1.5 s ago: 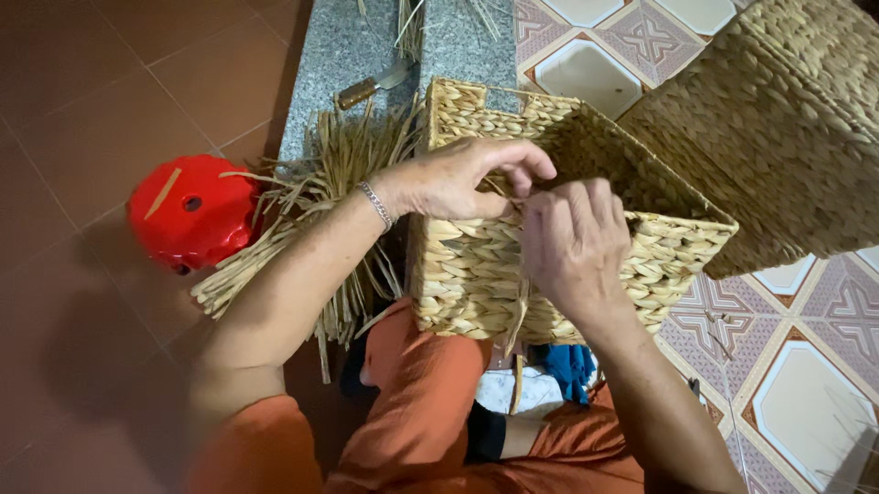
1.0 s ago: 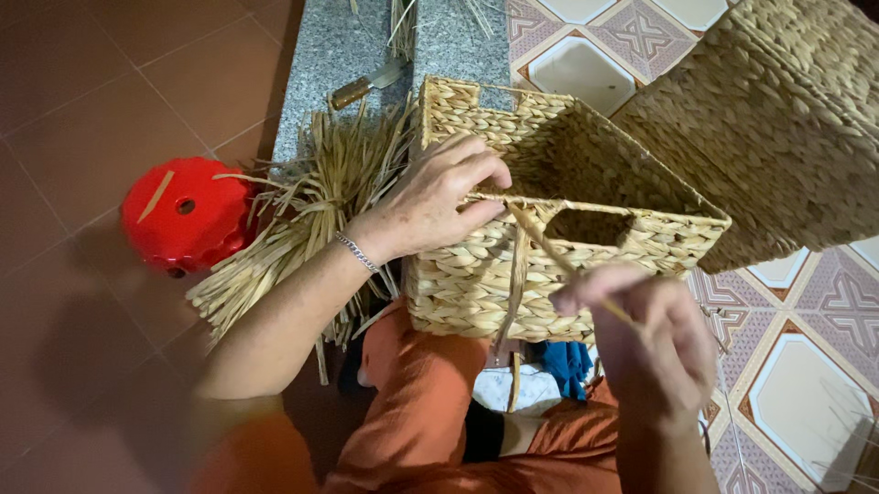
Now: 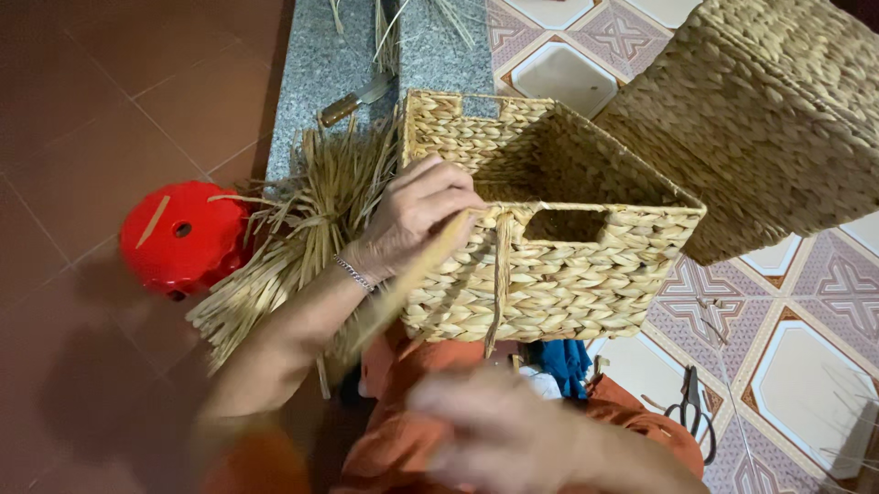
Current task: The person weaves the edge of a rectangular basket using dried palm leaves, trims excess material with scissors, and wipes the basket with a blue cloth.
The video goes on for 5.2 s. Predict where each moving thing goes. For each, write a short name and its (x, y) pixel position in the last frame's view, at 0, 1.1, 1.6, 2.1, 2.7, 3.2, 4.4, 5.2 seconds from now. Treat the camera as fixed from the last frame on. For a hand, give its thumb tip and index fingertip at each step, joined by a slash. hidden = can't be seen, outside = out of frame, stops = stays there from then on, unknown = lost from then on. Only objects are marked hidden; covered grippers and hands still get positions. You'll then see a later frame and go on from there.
long dried leaf strand: (405, 285) (411, 367) (425, 372) (452, 342) stops
short dried leaf strand: (501, 284) (544, 238) (497, 230) (490, 219) (504, 208) (493, 212) (482, 206) (442, 184)
left hand: (476, 213)/(477, 209) (485, 257)/(482, 252) (481, 287)/(479, 273) (475, 240)/(481, 241) (484, 214)/(502, 207) (481, 211)/(491, 210) (470, 205)/(470, 197) (429, 186)/(433, 168)
right hand: (470, 392)/(465, 351) (554, 237)/(583, 208) (514, 221)/(511, 214) (506, 235)/(494, 209) (500, 234)/(491, 212) (483, 243)/(491, 216) (539, 231)/(516, 189) (522, 237)/(509, 201)

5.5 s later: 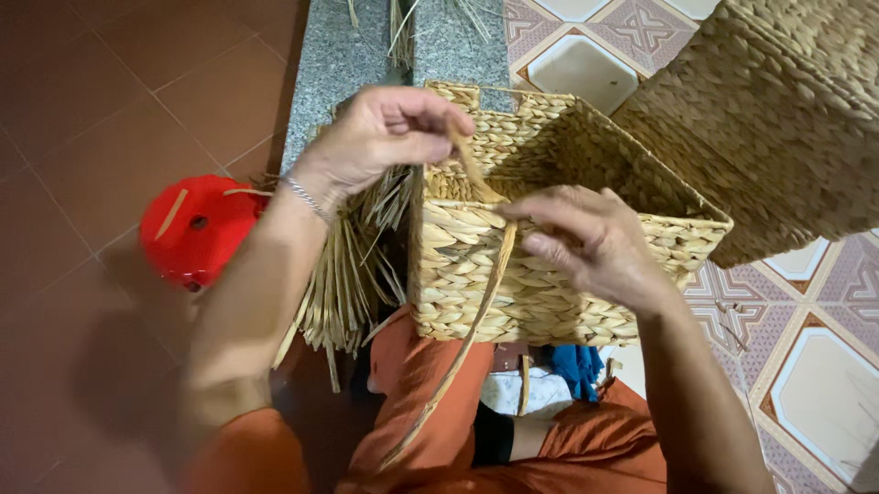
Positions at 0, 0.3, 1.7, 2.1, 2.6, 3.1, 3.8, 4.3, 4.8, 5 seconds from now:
short dried leaf strand: (470, 165) (487, 167) (486, 203) (485, 201) (491, 206) (480, 205) (469, 210) (500, 206) (489, 203) (484, 201)
left hand: (450, 150)/(464, 129) (495, 150)/(495, 140) (475, 208)/(485, 208) (476, 206)/(480, 208) (475, 221)/(467, 213) (467, 228)/(461, 208) (455, 209)/(472, 195) (468, 232)/(455, 224) (458, 221)/(451, 209) (462, 226)/(459, 219)
right hand: (523, 248)/(509, 217) (521, 252)/(489, 220) (526, 256)/(481, 224) (525, 254)/(481, 224) (521, 257)/(486, 221) (520, 263)/(489, 220) (487, 222)/(475, 209) (504, 212)/(490, 210) (496, 208)/(477, 190) (491, 209)/(470, 183)

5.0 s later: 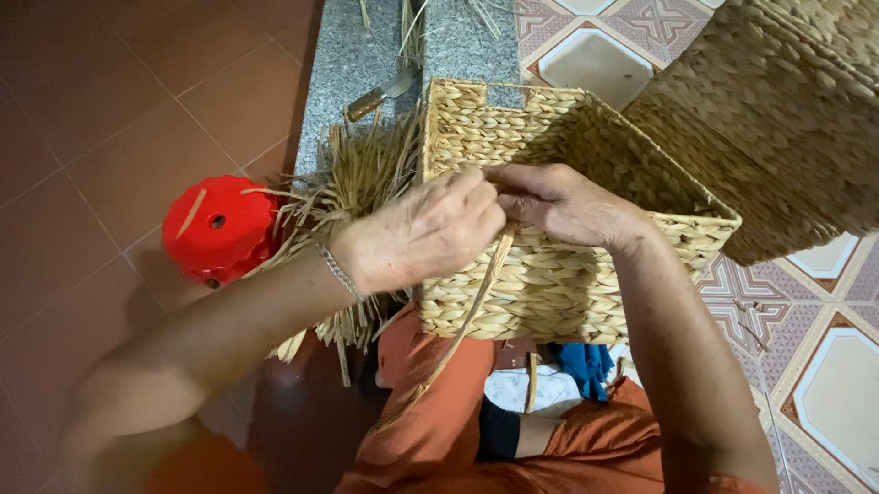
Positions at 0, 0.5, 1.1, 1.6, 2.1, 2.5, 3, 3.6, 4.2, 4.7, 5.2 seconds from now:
rectangular woven basket with handle slots: (563, 211) (563, 211) (562, 211) (567, 206) (582, 215) (583, 208) (568, 209) (564, 212) (559, 215) (566, 212) (566, 207)
long dried leaf strand: (464, 324) (464, 324) (464, 324) (464, 324) (464, 324) (555, 351) (721, 254) (514, 217) (497, 212) (509, 215) (514, 208)
short dried leaf strand: (496, 196) (462, 204) (432, 209) (429, 197) (492, 225) (523, 224) (509, 220) (477, 215) (469, 218) stops
left hand: (474, 221)/(471, 214) (456, 260)/(448, 198) (428, 208)/(421, 199) (448, 204)/(431, 193) (477, 235)/(452, 242) (488, 243)/(518, 216) (492, 256)/(497, 222) (485, 261)/(496, 226) (481, 250)/(491, 232) (494, 199)/(502, 196) (508, 201)/(513, 206)
right hand: (503, 203)/(483, 178) (498, 203)/(479, 181) (511, 203)/(492, 182) (569, 198)/(580, 192) (600, 215)/(609, 201) (541, 336)/(539, 319) (751, 282)/(791, 238) (558, 258)/(534, 220) (534, 247)/(515, 209) (524, 245)/(512, 203) (527, 225)/(528, 210)

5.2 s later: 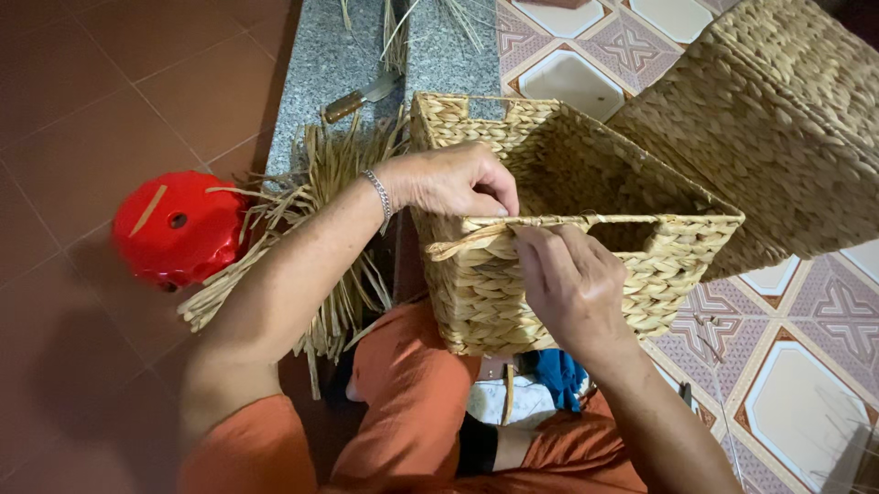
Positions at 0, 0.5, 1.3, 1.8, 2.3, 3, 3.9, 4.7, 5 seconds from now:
long dried leaf strand: (516, 226) (522, 245) (494, 213) (485, 214) (377, 169) (385, 195) (483, 220) stops
left hand: (501, 214)/(505, 219) (457, 163)/(463, 170) (483, 182)/(493, 186) (484, 214)/(471, 212) (448, 208)/(440, 206) (330, 226)/(421, 182) (492, 215)/(488, 218) (483, 230)/(485, 227) (479, 230)/(489, 229)
right hand: (524, 240)/(525, 226) (545, 286)/(548, 233) (549, 248)/(538, 191) (539, 229)/(536, 202) (544, 234)/(530, 200) (490, 282)/(495, 248) (499, 286)/(488, 245) stops

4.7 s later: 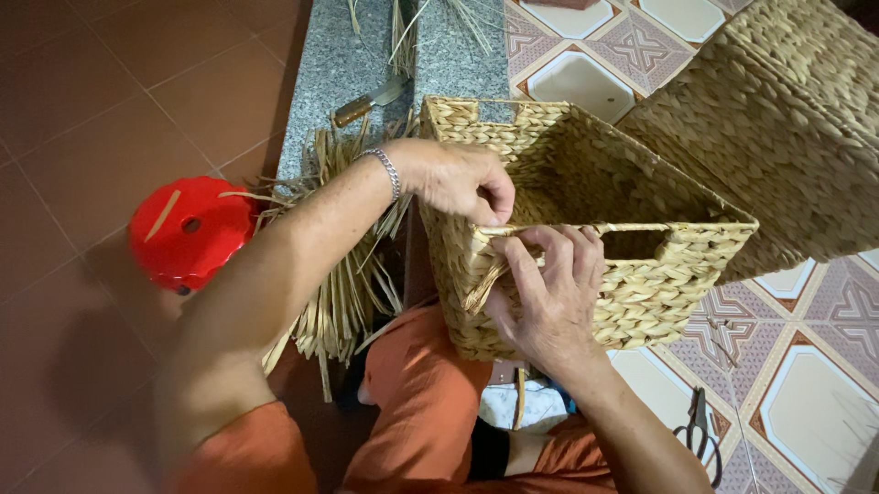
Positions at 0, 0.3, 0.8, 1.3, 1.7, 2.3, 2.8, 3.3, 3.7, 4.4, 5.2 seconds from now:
rectangular woven basket with handle slots: (574, 225) (573, 222) (567, 225) (567, 227) (571, 223) (564, 227) (559, 221) stops
long dried leaf strand: (500, 222) (496, 218) (498, 222) (491, 245) (513, 278) (435, 313) (394, 323) (369, 282) (422, 347) (459, 320) (459, 320)
short dried leaf strand: (482, 285) (482, 285) (482, 285) (482, 285) (482, 285) (482, 285) (482, 285) (482, 285) (501, 254) (478, 239) (484, 227)
left hand: (488, 228)/(491, 225) (485, 228)/(495, 227) (496, 221)/(528, 205) (480, 241)/(524, 189) (481, 244)/(484, 182) (481, 244)/(487, 211) (467, 250)/(467, 229) (455, 248)/(452, 243) (464, 282)/(472, 261) (447, 226)/(462, 226) (476, 219)/(485, 225)
right hand: (503, 288)/(501, 240) (503, 285)/(498, 238) (516, 274)/(507, 235) (514, 254)/(517, 253) (583, 331)/(572, 336) (399, 454)/(400, 444) (533, 235)/(530, 200) (509, 250)/(513, 208) (501, 255)/(503, 251) (488, 254)/(485, 233) (501, 267)/(481, 227)

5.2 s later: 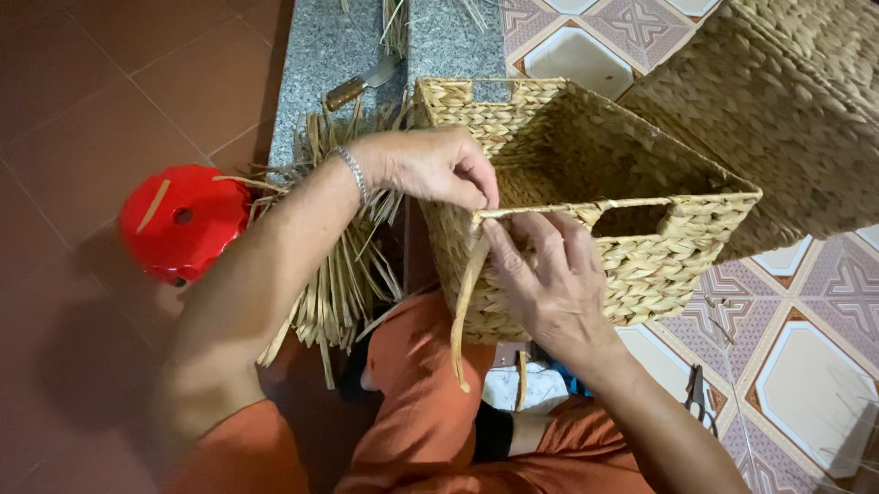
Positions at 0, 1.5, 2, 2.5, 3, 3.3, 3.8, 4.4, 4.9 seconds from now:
rectangular woven basket with handle slots: (571, 209) (581, 202) (577, 207) (580, 207) (581, 216) (588, 210) (588, 220) (556, 201) (540, 198)
long dried leaf strand: (460, 305) (460, 305) (460, 305) (460, 305) (460, 305) (482, 353) (501, 366) (755, 395) (719, 412)
short dried leaf strand: (492, 217) (517, 219) (517, 206) (529, 201) hidden hidden hidden hidden hidden
left hand: (482, 208)/(491, 214) (486, 189)/(473, 178) (495, 209)/(488, 210) (499, 201)/(478, 196) (487, 195)/(498, 201) (484, 222)/(492, 215) (500, 228)/(491, 214) (639, 249)/(637, 257) (626, 333)/(635, 334)
right hand: (509, 259)/(490, 218) (531, 253)/(542, 215) (543, 238)/(538, 195) (523, 224)/(533, 203) (582, 231)/(575, 206) (699, 309)/(722, 298) (559, 323)/(553, 303) (631, 299)/(605, 280) (615, 309)/(603, 303)

